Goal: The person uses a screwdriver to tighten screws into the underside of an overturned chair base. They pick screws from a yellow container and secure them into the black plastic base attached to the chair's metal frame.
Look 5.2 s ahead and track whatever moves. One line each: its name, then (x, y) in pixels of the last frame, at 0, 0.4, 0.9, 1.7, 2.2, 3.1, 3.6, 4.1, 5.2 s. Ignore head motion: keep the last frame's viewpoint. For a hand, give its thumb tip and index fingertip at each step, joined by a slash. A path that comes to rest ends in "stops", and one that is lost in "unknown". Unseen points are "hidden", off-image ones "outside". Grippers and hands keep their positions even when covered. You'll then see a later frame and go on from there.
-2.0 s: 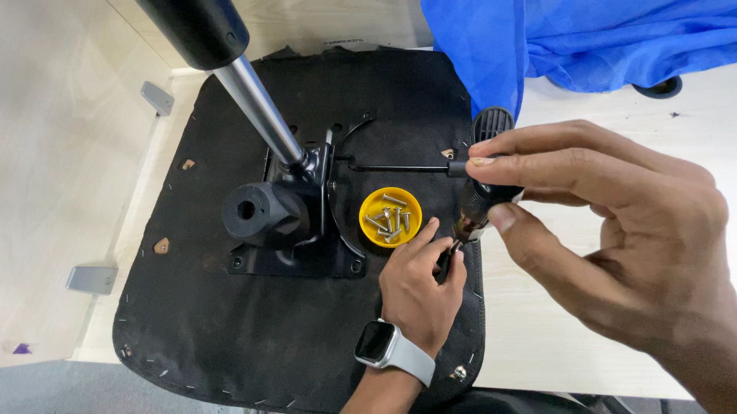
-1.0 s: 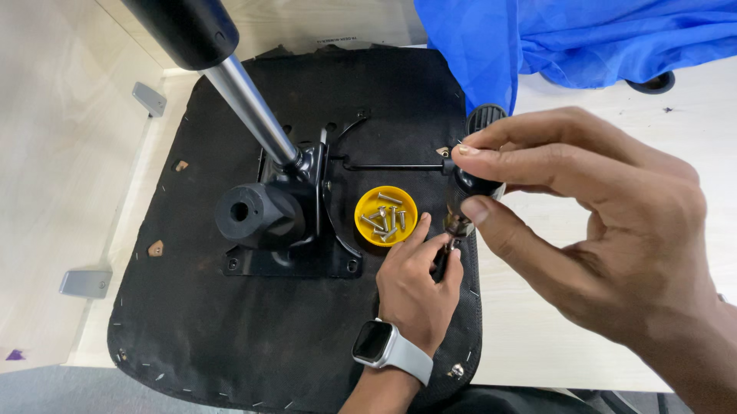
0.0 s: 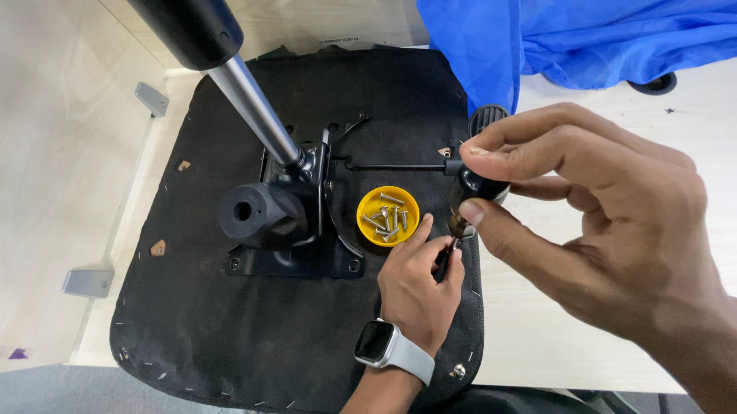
right hand: (474, 202)/(483, 167) (493, 193)/(493, 159) (464, 205)/(500, 168) (493, 202)/(472, 159) (479, 208)/(493, 170) (482, 194)/(509, 160) (481, 201)/(506, 165) (476, 212)/(502, 179) (489, 204)/(487, 162)

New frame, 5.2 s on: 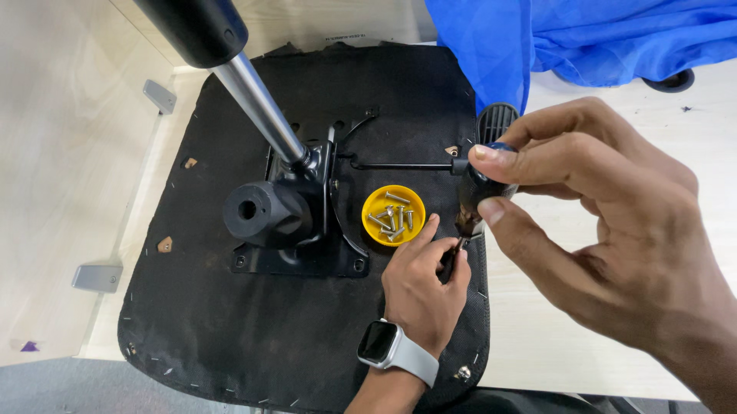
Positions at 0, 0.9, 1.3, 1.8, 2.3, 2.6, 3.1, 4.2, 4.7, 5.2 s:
black-handled screwdriver: (479, 190) (491, 195) (490, 194) (495, 195) (485, 198) (504, 186) (482, 216) (458, 212) (477, 205) (469, 207)
right hand: (494, 204)/(492, 161) (522, 197)/(509, 162) (504, 196)/(504, 159) (526, 189)/(525, 151) (515, 198)/(510, 164) (516, 183)/(533, 136) (518, 222)/(512, 186) (482, 221)/(460, 179) (505, 200)/(503, 162) (490, 208)/(473, 168)

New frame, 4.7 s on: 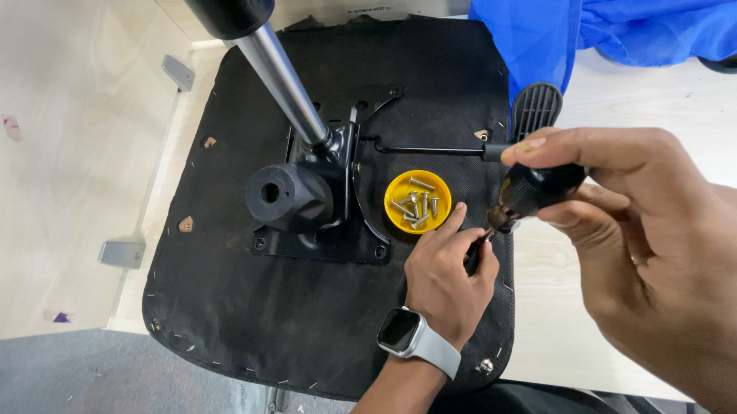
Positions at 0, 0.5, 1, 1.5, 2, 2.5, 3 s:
black-handled screwdriver: (524, 193) (513, 195) (534, 180) (533, 188) (512, 193) (534, 175) (518, 205)
right hand: (557, 188)/(557, 146) (537, 196)/(521, 152) (547, 188)/(563, 123) (547, 194)/(558, 139) (515, 206)/(521, 156) (542, 183)/(567, 121) (535, 202)/(538, 157)

